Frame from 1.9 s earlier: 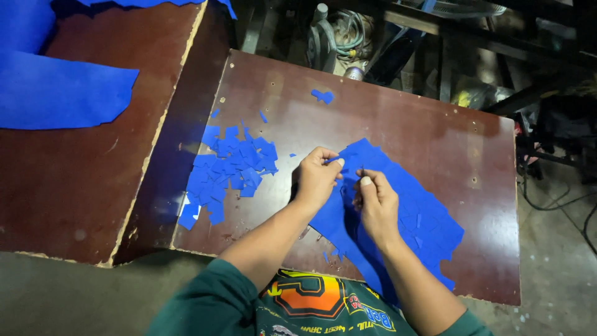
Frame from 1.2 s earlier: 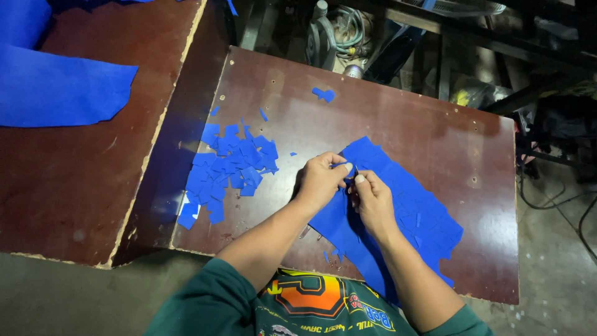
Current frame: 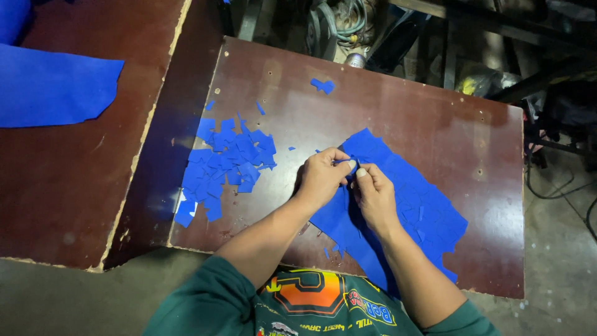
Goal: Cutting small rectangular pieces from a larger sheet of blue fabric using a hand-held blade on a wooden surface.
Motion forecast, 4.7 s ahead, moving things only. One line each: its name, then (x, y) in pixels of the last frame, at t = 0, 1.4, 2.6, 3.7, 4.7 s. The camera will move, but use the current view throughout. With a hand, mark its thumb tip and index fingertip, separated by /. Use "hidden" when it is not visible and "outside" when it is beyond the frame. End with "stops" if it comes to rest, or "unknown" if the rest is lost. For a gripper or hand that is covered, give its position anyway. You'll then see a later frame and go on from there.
red-handled snips: (356, 176) (378, 172) (358, 184) (366, 186) (356, 180)
small blue fabric piece: (354, 163) (356, 168) (350, 168) (344, 148) (349, 167)
left hand: (350, 165)/(350, 161) (348, 173)/(357, 157) (342, 160)/(345, 160) (340, 154)/(340, 150) (341, 163)/(348, 154)
right hand: (362, 171)/(351, 174) (360, 173)/(365, 164) (362, 174)/(348, 172) (371, 174)/(359, 168) (360, 172)/(347, 175)

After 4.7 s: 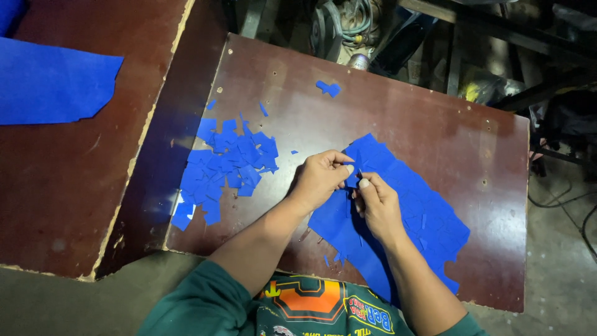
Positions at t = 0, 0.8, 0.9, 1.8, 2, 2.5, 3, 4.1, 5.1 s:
left hand: (346, 170)/(352, 161) (348, 174)/(350, 168) (346, 173)/(349, 168) (347, 176)/(352, 173) (346, 178)/(352, 173) (348, 176)/(353, 174) (350, 177)/(356, 174) (345, 169)/(349, 167) (342, 164)/(347, 162)
right hand: (364, 180)/(350, 182) (365, 180)/(352, 183) (366, 180)/(353, 182) (365, 180)/(354, 183) (365, 180)/(354, 183) (365, 180)/(355, 186) (376, 176)/(363, 173) (367, 181)/(353, 179) (363, 181)/(350, 181)

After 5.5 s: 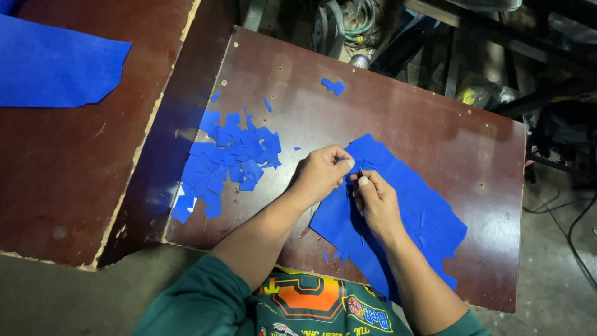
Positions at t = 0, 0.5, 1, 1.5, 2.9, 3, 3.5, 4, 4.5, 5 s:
red-handled snips: (359, 185) (359, 184) (360, 183) (361, 182) (355, 183) (354, 190) (345, 197) (345, 197) (351, 194) (354, 197)
small blue fabric piece: (355, 168) (356, 168) (357, 169) (359, 171) (303, 154) (310, 160) (341, 179) (343, 179) (344, 180) hidden
left hand: (349, 163)/(352, 161) (349, 164)/(352, 161) (350, 167)/(353, 165) (352, 171)/(354, 168) (295, 160)/(298, 151) (303, 164)/(306, 157) (336, 181)/(338, 178) (338, 178)/(340, 178) (338, 180)/(339, 181) (314, 170)/(314, 163)
right hand: (363, 180)/(352, 181) (364, 177)/(353, 180) (364, 177)/(354, 181) (365, 176)/(357, 185) (360, 179)/(349, 173) (358, 183)/(348, 175) (350, 190)/(336, 189) (350, 191)/(337, 191) (354, 188)/(340, 190) (359, 186)/(344, 183)

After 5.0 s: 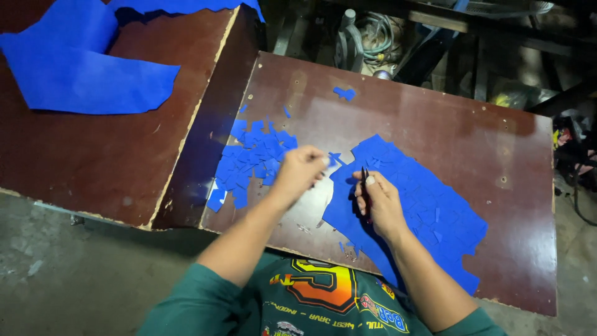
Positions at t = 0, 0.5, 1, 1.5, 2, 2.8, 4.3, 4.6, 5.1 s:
large blue fabric sheet: (410, 209) (415, 206) (423, 199) (430, 166) (412, 164) (491, 79) (415, 142) (419, 134) (419, 137)
red-handled snips: (365, 189) (376, 193) (407, 190) (438, 188) (469, 185) hidden hidden (411, 176) (410, 180)
left hand: (325, 163)/(326, 159) (342, 182)/(344, 163) (340, 159)/(340, 144) (384, 122)/(378, 117) (377, 207)/(386, 200) (359, 139)/(336, 109) (366, 170)/(363, 146) (380, 189)/(378, 153) (371, 163)/(358, 151)
right hand: (369, 178)/(355, 176) (375, 185)/(370, 176) (410, 189)/(405, 179) (434, 170)/(428, 157) (463, 183)/(459, 176) (492, 116)/(497, 116) (402, 177)/(398, 164) (413, 173)/(413, 157) (415, 178)/(411, 161)

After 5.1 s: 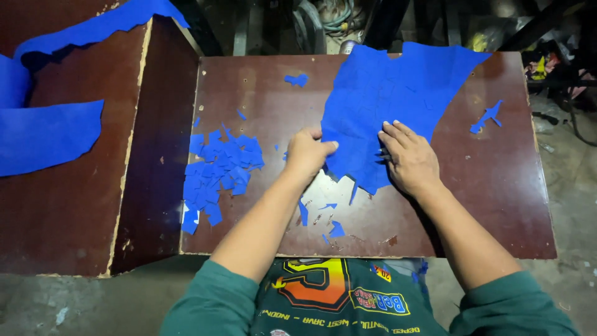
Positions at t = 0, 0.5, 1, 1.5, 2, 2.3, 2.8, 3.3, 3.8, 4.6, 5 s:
large blue fabric sheet: (385, 107) (384, 106) (365, 107) (359, 100) (371, 100) (381, 101) stops
red-handled snips: (383, 155) (391, 158) (403, 163) (372, 169) (382, 168) (391, 166) (392, 168) (393, 170) (394, 169) (394, 169) (414, 167)
left hand: (340, 147)/(326, 137) (324, 161)/(323, 154) (335, 157)/(335, 151) (327, 167)/(328, 161) (369, 197)/(360, 157) (315, 153)/(318, 144) (320, 153)/(318, 139) (329, 153)/(329, 153) (333, 157)/(328, 159) (334, 164)/(320, 155) (340, 162)/(330, 151)
right hand: (388, 152)/(381, 135) (372, 166)/(358, 144) (397, 155)/(396, 130) (377, 165)/(365, 149) (384, 162)/(375, 145) (394, 161)/(386, 145) (398, 163)/(386, 145) (401, 163)/(386, 146) (401, 163)/(387, 146) (397, 162)/(387, 145) (412, 155)/(411, 139)

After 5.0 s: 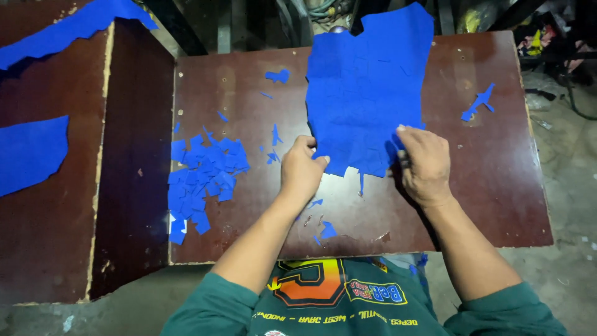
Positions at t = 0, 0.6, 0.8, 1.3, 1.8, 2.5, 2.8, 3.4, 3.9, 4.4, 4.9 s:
red-handled snips: (403, 161) (386, 198) (417, 174) (371, 195) (387, 145) (385, 155) (384, 156) (359, 207) (354, 208) (352, 208) (348, 204)
left hand: (328, 160)/(317, 148) (318, 153)/(311, 146) (318, 154)/(312, 147) (319, 159)/(316, 150) (318, 163)/(316, 154) (315, 168)/(319, 158) (316, 154)/(318, 152) (321, 165)/(321, 158) (329, 161)/(325, 159) (330, 164)/(327, 161) (333, 165)/(329, 163)
right hand: (401, 149)/(398, 132) (383, 191)/(373, 185) (422, 169)/(414, 163) (373, 184)/(356, 180) (384, 141)/(381, 142) (379, 155)/(380, 152) (374, 156)/(377, 153) (354, 187)/(338, 187) (348, 186)/(335, 189) (347, 183)/(334, 188) (347, 184)/(335, 196)

